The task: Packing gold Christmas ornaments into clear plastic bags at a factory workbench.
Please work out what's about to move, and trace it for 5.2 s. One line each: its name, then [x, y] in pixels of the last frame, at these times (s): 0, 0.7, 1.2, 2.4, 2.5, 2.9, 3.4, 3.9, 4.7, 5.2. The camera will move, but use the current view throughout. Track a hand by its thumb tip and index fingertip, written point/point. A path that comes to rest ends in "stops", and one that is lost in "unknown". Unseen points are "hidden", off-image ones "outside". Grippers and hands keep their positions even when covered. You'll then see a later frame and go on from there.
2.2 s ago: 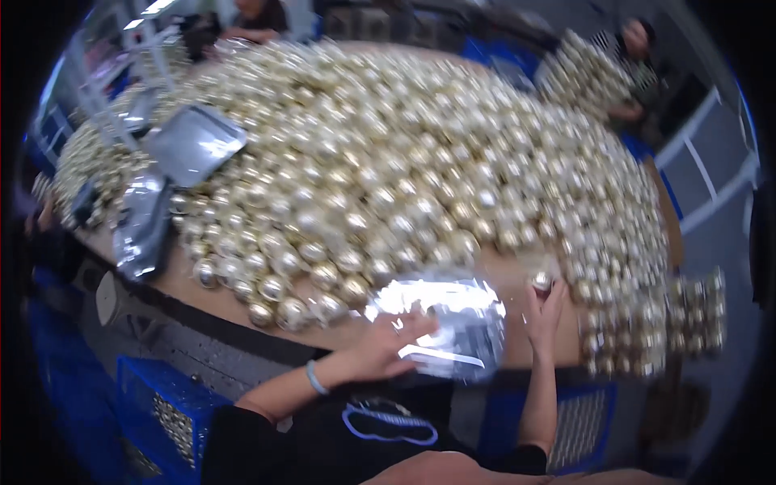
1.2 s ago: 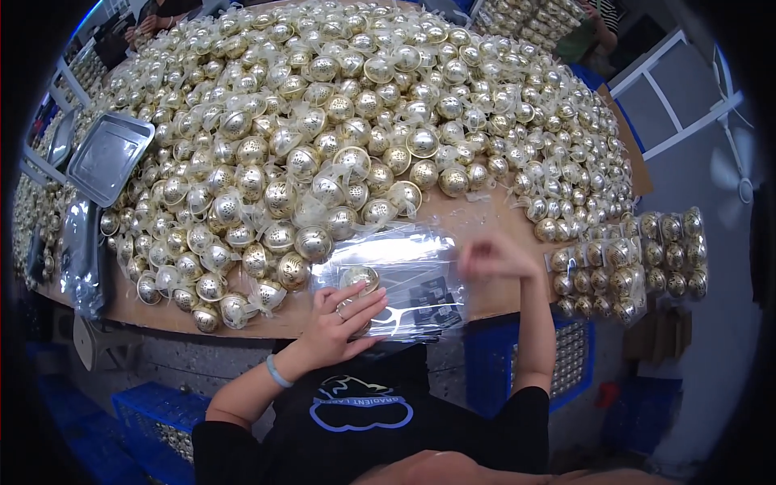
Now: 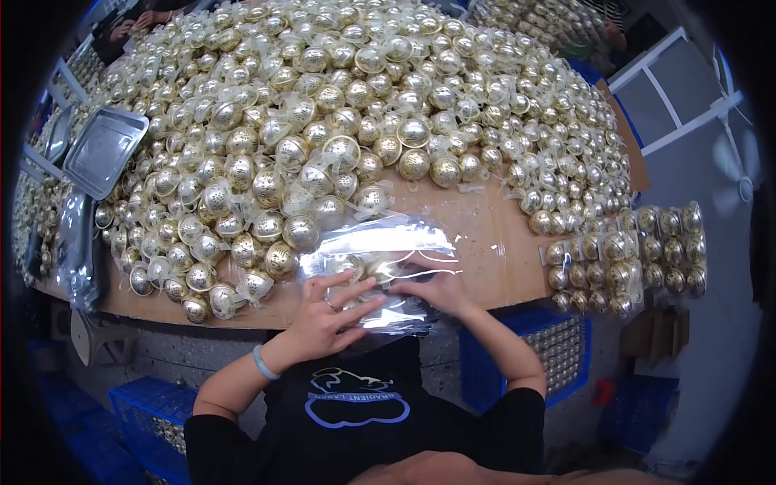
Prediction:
gold ball ornament: [348, 269] [343, 267] [354, 263] [351, 267] [350, 267] [349, 266] [347, 263] [347, 266] [352, 267] [337, 258]
gold ball ornament: [383, 272] [383, 268] [386, 265] [384, 268] [382, 268] [387, 263] [383, 264] [379, 263] [385, 268] [369, 259]
gold ball ornament: hidden [373, 193] [510, 274] [387, 300] [382, 299] [381, 302] [380, 303] [379, 302] hidden hidden
gold ball ornament: hidden hidden hidden hidden hidden [453, 147] [485, 181] [425, 287] [417, 264] [414, 257]
gold ball ornament: hidden hidden hidden hidden hidden hidden hidden hidden [413, 103] [476, 279]
left hand: [362, 332]/[383, 301] [367, 328]/[386, 296] [367, 323]/[389, 284] [365, 326]/[394, 293] [364, 327]/[393, 295] [368, 326]/[398, 292] [371, 327]/[408, 288] [375, 325]/[410, 279] [378, 325]/[415, 291] [375, 320]/[412, 283]
right hand: [400, 293]/[398, 262] [371, 206]/[381, 177] [538, 254]/[509, 234] [411, 312]/[399, 286] [406, 313]/[397, 288] [440, 171]/[440, 148] [505, 182]/[496, 157] [425, 302]/[438, 269] [410, 118]/[410, 90] [471, 287]/[478, 255]

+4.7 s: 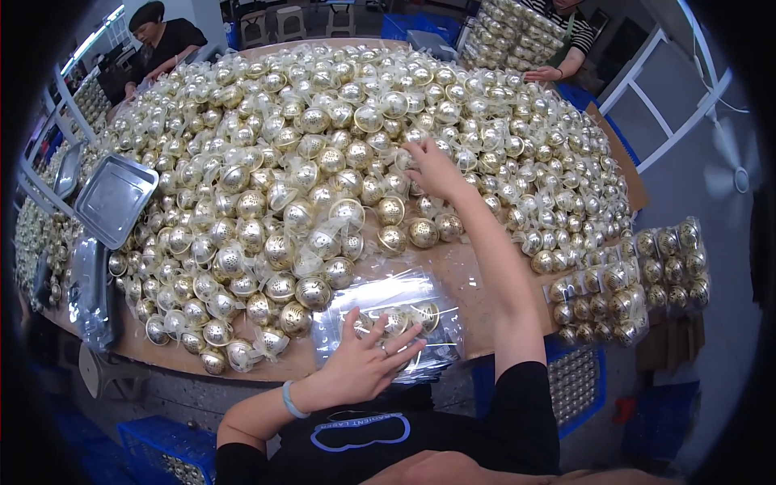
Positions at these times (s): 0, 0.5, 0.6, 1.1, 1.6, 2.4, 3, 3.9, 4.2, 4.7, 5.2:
clear plastic bag: [390, 325] [389, 322] [392, 323] [400, 329] [406, 328] [400, 355] [397, 351] [385, 366] [398, 375] [393, 355] [421, 371]
gold ball ornament: [361, 323] [347, 315] hidden hidden hidden hidden hidden hidden hidden hidden hidden
gold ball ornament: [393, 321] [377, 314] [380, 315] [390, 315] [386, 313] hidden hidden hidden hidden hidden hidden
gold ball ornament: [423, 316] [420, 310] [421, 309] [425, 312] [421, 302] [380, 353] [374, 344] [379, 366] [392, 374] [371, 371] [404, 381]
gold ball ornament: [410, 158] [481, 324] [499, 314] [473, 308] [429, 342] [423, 360] [417, 351] [420, 371] [421, 379] [429, 368] [451, 380]
left hand: [389, 374]/[423, 342] [386, 370]/[419, 334] [387, 369]/[421, 330] [389, 373]/[421, 325] [394, 372]/[418, 329] [399, 380]/[383, 360] [396, 369]/[375, 350] [359, 355]/[343, 333] [367, 374]/[364, 372] [372, 384]/[351, 407] [409, 423]/[383, 407]
right hand: [408, 173]/[406, 145] [477, 332]/[482, 302] [475, 334]/[490, 304] [468, 332]/[477, 299] [453, 341]/[445, 323] [431, 330]/[406, 295] [460, 340]/[466, 285] [389, 388]/[393, 345] [413, 393]/[423, 382] [419, 381]/[424, 376] [445, 374]/[455, 339]

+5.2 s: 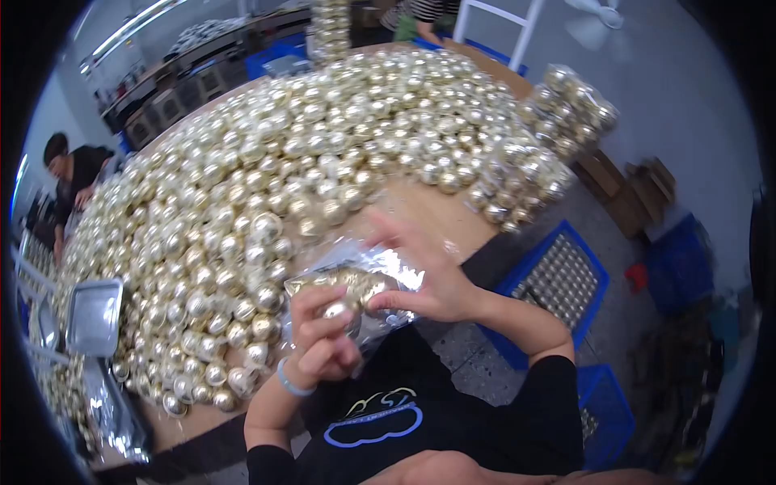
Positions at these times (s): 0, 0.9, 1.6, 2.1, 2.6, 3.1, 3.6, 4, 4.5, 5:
clear plastic bag: [346, 297] [542, 150] stops
clear plastic bag: hidden [364, 298] [384, 270] [362, 299] [353, 300] [337, 320] [328, 321] [336, 322] [350, 351] [333, 323]
left hand: [364, 347]/[335, 342] [337, 303]/[305, 270] [355, 266]/[358, 237] [388, 321]/[377, 283] [372, 287]/[328, 265] [323, 344]/[296, 318] [304, 337]/[299, 336] [307, 338]/[304, 324] [305, 340]/[315, 337] [356, 371]/[291, 353]
right hand: [374, 294]/[363, 261] [588, 168]/[599, 168] [417, 278]/[415, 263] [405, 295]/[403, 296] [395, 279]/[411, 246] [370, 359]/[373, 323] [359, 322]/[318, 304] [347, 315]/[352, 317] [356, 341]/[357, 336] [345, 329]/[343, 308]

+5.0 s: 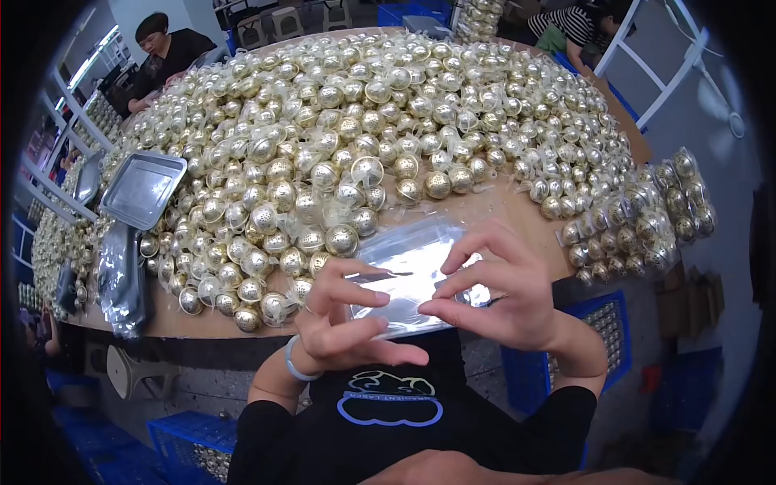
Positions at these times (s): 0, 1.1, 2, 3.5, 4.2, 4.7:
clear plastic bag: [412, 297] [450, 297] [442, 284] [414, 275] stops
gold ball ornament: hidden hidden hidden [500, 198] [454, 293] [381, 270]
left hand: [418, 354]/[376, 317] [438, 333]/[400, 350] [458, 335]/[411, 325] [389, 216]/[397, 191] [386, 328]/[400, 281] [398, 324]/[407, 282]
right hand: [432, 311]/[444, 292] [458, 323]/[459, 309] [455, 335]/[443, 296] [507, 197]/[494, 175] [459, 313]/[441, 281] [433, 293]/[421, 276]

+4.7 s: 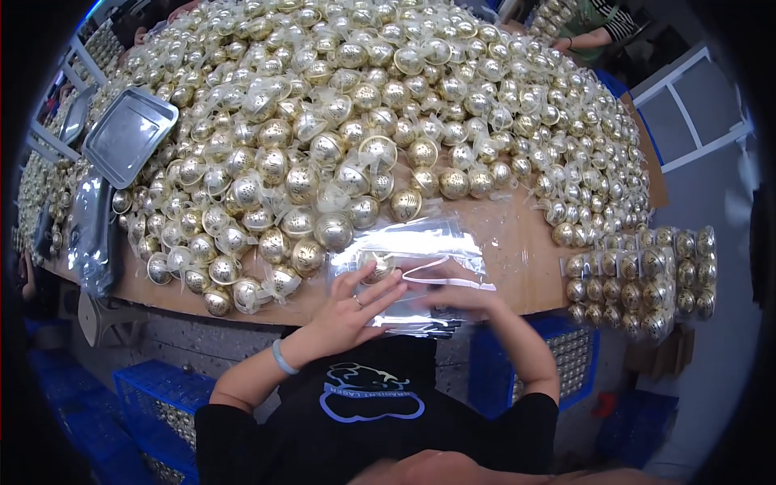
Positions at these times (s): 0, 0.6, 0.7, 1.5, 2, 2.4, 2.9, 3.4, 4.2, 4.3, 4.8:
gold ball ornament: [406, 204] [487, 196] [490, 213] [416, 305] [377, 304] [375, 306] [376, 302] hidden hidden hidden hidden
gold ball ornament: hidden hidden hidden hidden hidden [444, 165] [459, 299] [414, 274] [411, 268] [411, 268] [414, 260]
gold ball ornament: hidden hidden hidden hidden hidden hidden hidden hidden [396, 169] [421, 169] [488, 260]
left hand: [383, 327]/[404, 288] [384, 329]/[405, 290] [381, 328]/[402, 290] [384, 325]/[401, 282] [392, 326]/[411, 288] [390, 326]/[412, 292] [384, 326]/[405, 285] [385, 326]/[410, 296] [390, 318]/[416, 288] [389, 319]/[415, 286] [390, 322]/[419, 281]
right hand: [427, 301]/[418, 279] [482, 209]/[477, 182] [496, 218]/[494, 194] [424, 326]/[416, 289] [477, 253]/[467, 244] [454, 183]/[449, 150] [464, 309]/[464, 271] [434, 307]/[430, 270] [409, 184]/[390, 153] [428, 192]/[419, 158] [495, 282]/[498, 249]

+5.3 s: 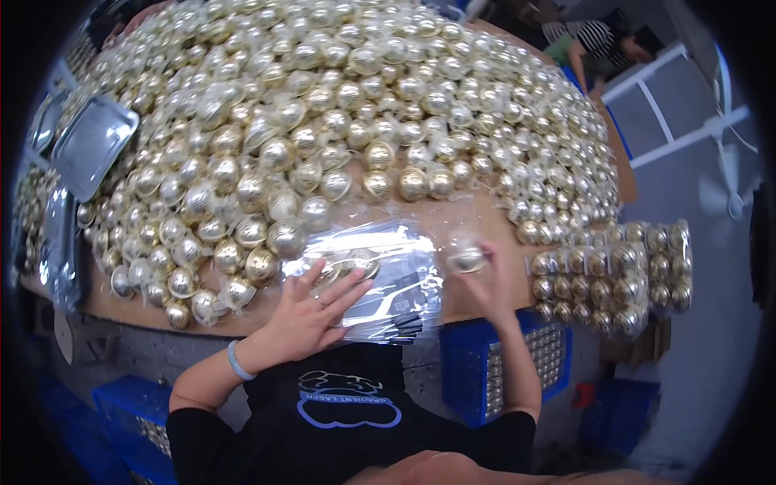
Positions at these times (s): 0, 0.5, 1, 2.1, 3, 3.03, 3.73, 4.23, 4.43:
gold ball ornament: [466, 257] [362, 303] [350, 304] hidden hidden hidden hidden hidden hidden
gold ball ornament: hidden hidden [502, 203] [384, 268] [390, 262] stops
gold ball ornament: hidden hidden hidden hidden [482, 220] [481, 217] [512, 169] [475, 294] [511, 249]
gold ball ornament: hidden hidden hidden hidden [482, 253] [473, 252] [448, 224] [479, 226] [491, 228]
left hand: [339, 329]/[365, 285] [332, 331]/[368, 304] [346, 331]/[370, 303] [353, 327]/[383, 297] [356, 325]/[384, 293] stops
right hand: [466, 269]/[485, 240] [375, 319]/[370, 290] [505, 219]/[512, 194] [420, 270]/[422, 248] [493, 211]/[488, 199] [491, 209]/[485, 196] [520, 168]/[511, 152] [457, 308]/[466, 271] [482, 255]/[510, 230]

